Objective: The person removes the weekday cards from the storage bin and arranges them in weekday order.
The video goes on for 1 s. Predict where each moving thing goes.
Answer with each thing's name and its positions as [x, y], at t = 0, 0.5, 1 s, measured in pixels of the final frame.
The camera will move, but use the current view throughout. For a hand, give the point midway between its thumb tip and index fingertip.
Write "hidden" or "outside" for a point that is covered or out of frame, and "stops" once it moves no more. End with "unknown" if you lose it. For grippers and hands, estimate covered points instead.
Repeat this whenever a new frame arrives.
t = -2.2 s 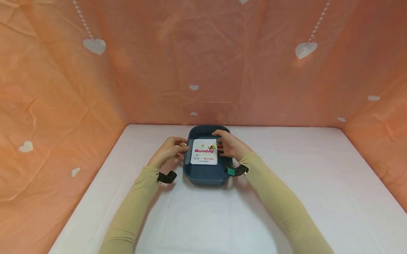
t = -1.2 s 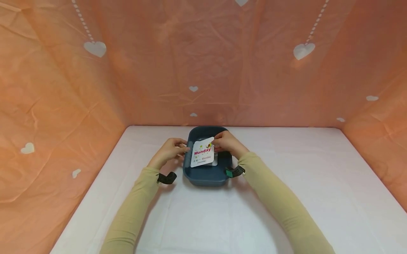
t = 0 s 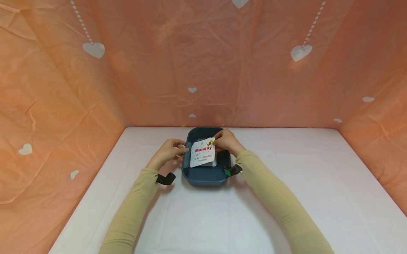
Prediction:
white Monday card: [203, 152] [207, 148] [220, 137]
right hand: [210, 142] [214, 137] [230, 129]

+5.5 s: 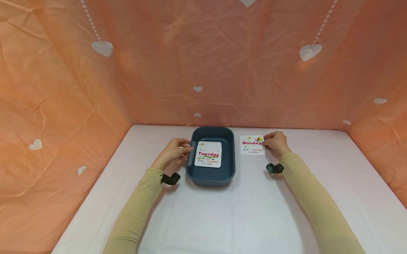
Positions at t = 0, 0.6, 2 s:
right hand: [261, 142] [261, 143] [242, 124]

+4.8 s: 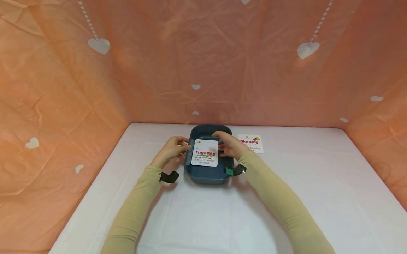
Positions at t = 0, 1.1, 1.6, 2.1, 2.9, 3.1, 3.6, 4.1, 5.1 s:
white Tuesday card: [205, 153] [205, 151] [204, 150] [204, 150] [207, 148] [208, 148] [210, 149] [211, 147] [249, 131]
right hand: [213, 138] [211, 138] [213, 140] [211, 140] [215, 139] [216, 139] [217, 139] [219, 136] [258, 122]

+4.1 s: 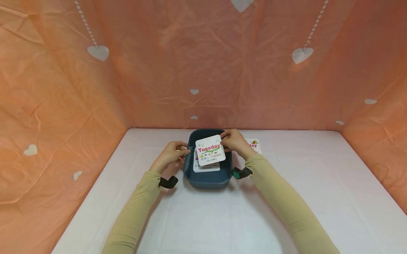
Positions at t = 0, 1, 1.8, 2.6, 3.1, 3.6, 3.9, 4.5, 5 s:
white Tuesday card: [210, 150] [247, 134] [270, 144] [278, 146] stops
right hand: [218, 140] [255, 126] [278, 136] [287, 139] [287, 140] [285, 141] stops

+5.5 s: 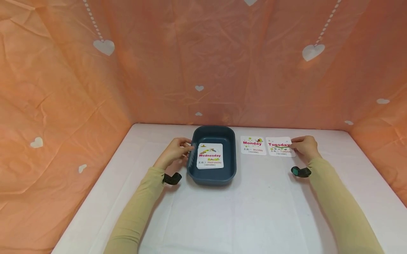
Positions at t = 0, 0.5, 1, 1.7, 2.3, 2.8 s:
right hand: [288, 144] [288, 145] [288, 145] [279, 130] [255, 121] [234, 122]

